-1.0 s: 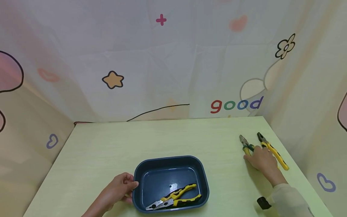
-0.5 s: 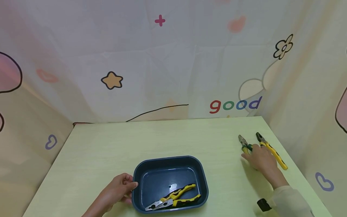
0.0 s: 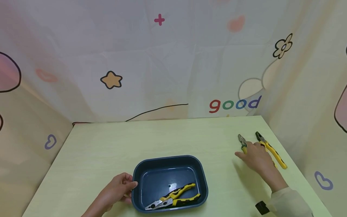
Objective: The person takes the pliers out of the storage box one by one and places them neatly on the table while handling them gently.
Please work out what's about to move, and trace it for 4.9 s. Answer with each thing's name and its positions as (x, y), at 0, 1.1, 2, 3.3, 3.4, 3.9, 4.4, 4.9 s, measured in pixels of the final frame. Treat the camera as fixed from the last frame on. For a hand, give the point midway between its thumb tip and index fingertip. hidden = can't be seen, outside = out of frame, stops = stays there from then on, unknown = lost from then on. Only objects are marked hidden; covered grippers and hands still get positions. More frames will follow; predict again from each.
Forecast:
right hand: (239, 147) (219, 152) (203, 168) (197, 176) (196, 176) (194, 177) (191, 182) (187, 187)

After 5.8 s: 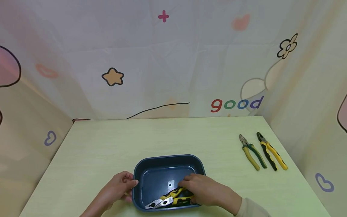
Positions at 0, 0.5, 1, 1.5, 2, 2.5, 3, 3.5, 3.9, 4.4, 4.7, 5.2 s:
yellow and black needle-nose pliers: (176, 198) (175, 197) (175, 196) (176, 196) (176, 195) (176, 193) (179, 192) (183, 188) (185, 183) (188, 178) (191, 175) (197, 168)
right hand: (186, 189) (183, 191) (183, 191) (182, 189) (181, 187) (182, 187) (183, 187) (187, 183) (189, 179) (193, 174) (195, 171) (200, 165)

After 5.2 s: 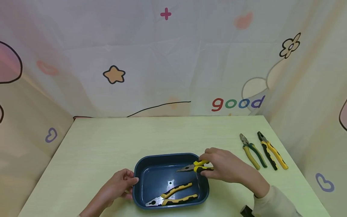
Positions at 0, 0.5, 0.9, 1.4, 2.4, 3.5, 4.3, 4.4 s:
yellow and black needle-nose pliers: (197, 166) (204, 162) (209, 159) (215, 154) (228, 145) (237, 143) stops
right hand: (201, 164) (206, 161) (210, 158) (217, 154) (228, 145) (235, 142) stops

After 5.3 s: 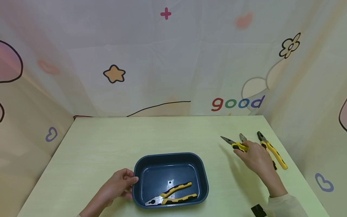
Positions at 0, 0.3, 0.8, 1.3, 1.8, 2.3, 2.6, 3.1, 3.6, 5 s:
yellow and black needle-nose pliers: (237, 146) (237, 146) (237, 147) (238, 147) (238, 146) (236, 146) (235, 146) (234, 147) (232, 149) (231, 150)
right hand: (236, 145) (236, 145) (235, 146) (238, 146) (236, 148) (235, 147) (234, 148) (234, 147) (232, 152) (230, 153)

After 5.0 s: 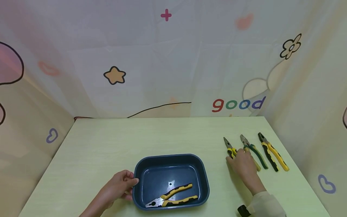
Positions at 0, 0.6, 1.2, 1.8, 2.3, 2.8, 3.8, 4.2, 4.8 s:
right hand: (231, 154) (231, 154) (231, 155) (231, 155) (231, 155) (229, 153) (217, 151) (210, 152) (202, 156)

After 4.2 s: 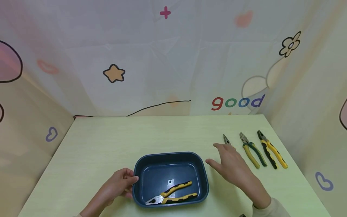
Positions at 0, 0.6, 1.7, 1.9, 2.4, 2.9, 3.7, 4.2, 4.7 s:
right hand: (209, 150) (201, 154) (182, 167) (180, 169) (178, 175) (177, 179) (176, 185) stops

